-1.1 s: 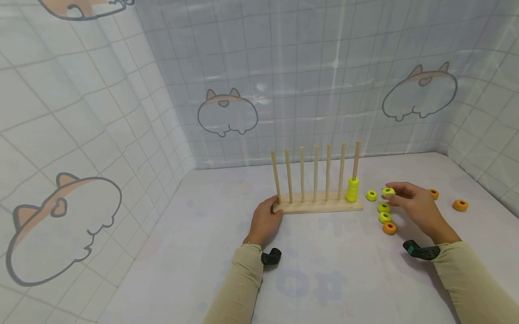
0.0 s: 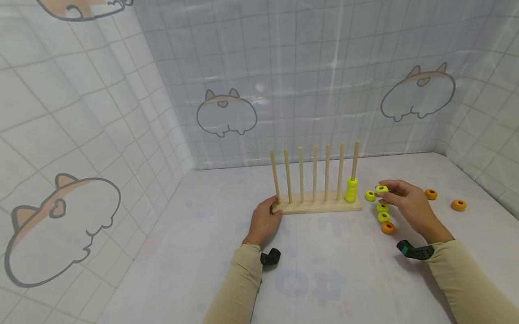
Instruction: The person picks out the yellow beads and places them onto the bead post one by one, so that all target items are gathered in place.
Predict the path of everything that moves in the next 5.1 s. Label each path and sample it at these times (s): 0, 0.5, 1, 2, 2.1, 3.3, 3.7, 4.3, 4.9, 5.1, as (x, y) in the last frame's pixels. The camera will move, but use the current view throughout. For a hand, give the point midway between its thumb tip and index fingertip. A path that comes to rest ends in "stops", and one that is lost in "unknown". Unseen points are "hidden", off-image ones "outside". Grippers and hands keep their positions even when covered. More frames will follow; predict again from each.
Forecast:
yellow bead: (381, 190) (379, 188) (374, 186) (370, 176) (370, 176) (366, 168) (366, 164) (367, 159) (369, 151) (369, 150)
right hand: (376, 188) (373, 186) (369, 184) (362, 174) (362, 174) (361, 166) (361, 162) (361, 157) (362, 149) (362, 147)

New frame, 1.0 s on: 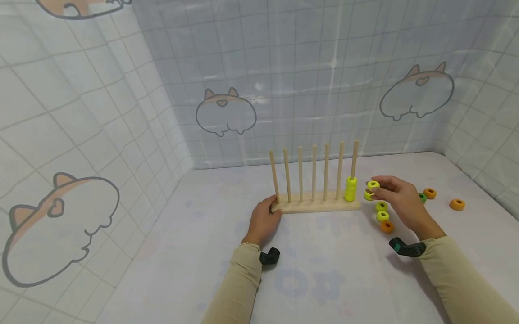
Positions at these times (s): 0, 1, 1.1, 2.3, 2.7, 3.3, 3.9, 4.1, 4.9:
yellow bead: (373, 185) (369, 175) (369, 175) (366, 167) (365, 163) (366, 158) (368, 151) (369, 149) (367, 144)
right hand: (368, 183) (361, 173) (361, 173) (360, 165) (360, 161) (361, 156) (361, 149) (361, 146) (361, 142)

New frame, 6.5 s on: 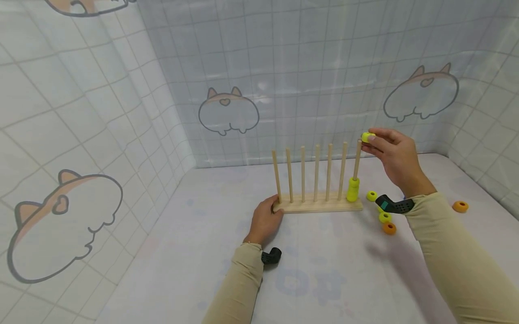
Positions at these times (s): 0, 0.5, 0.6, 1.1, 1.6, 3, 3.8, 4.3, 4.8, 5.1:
yellow bead: (367, 137) (366, 137) (366, 137) (363, 136) (362, 137) (360, 139) (359, 148) (355, 176) stops
right hand: (363, 134) (361, 133) (361, 133) (357, 133) (355, 134) (353, 136) (355, 136) (359, 142) (365, 163) (370, 171)

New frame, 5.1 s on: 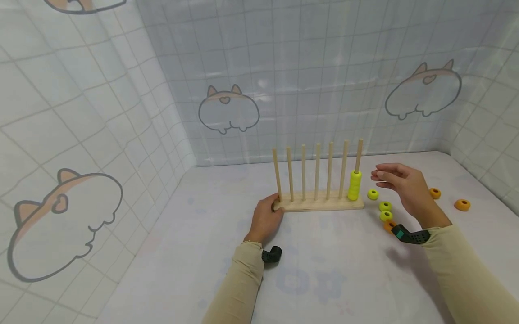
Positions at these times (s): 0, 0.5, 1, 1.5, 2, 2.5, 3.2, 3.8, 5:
yellow bead: (385, 206) (385, 206) (385, 206) (385, 206) (385, 206) (385, 206) (385, 206) (384, 205) (393, 199)
right hand: (371, 170) (381, 181) (388, 186) (392, 191) (388, 194) (385, 197) (381, 202) (380, 202) (389, 195)

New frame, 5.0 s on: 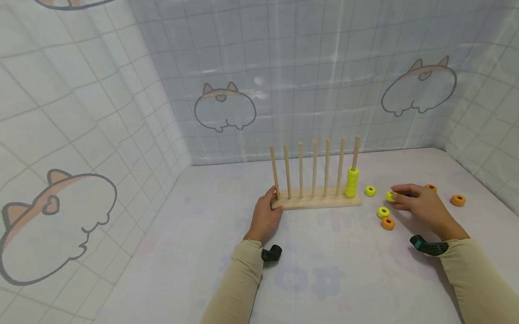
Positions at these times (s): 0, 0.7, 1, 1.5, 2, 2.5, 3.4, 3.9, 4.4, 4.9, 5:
yellow bead: (391, 195) (392, 194) (391, 194) (388, 194) (385, 194) (381, 193) (378, 191) (377, 189) (376, 185) (373, 176) (373, 173)
right hand: (386, 192) (388, 190) (386, 191) (382, 191) (380, 191) (376, 190) (373, 188) (373, 186) (370, 183) (368, 174) (368, 171)

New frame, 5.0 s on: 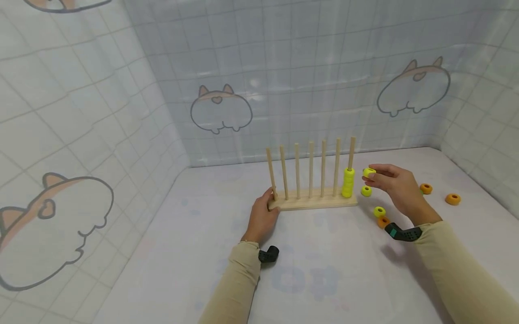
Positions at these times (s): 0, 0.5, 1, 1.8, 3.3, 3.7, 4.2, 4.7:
yellow bead: (369, 173) (369, 164) (366, 158) (364, 150) (363, 134) (361, 133) (358, 133) (356, 133)
right hand: (364, 171) (364, 161) (361, 156) (358, 149) (357, 132) (356, 130) (351, 131) (350, 131)

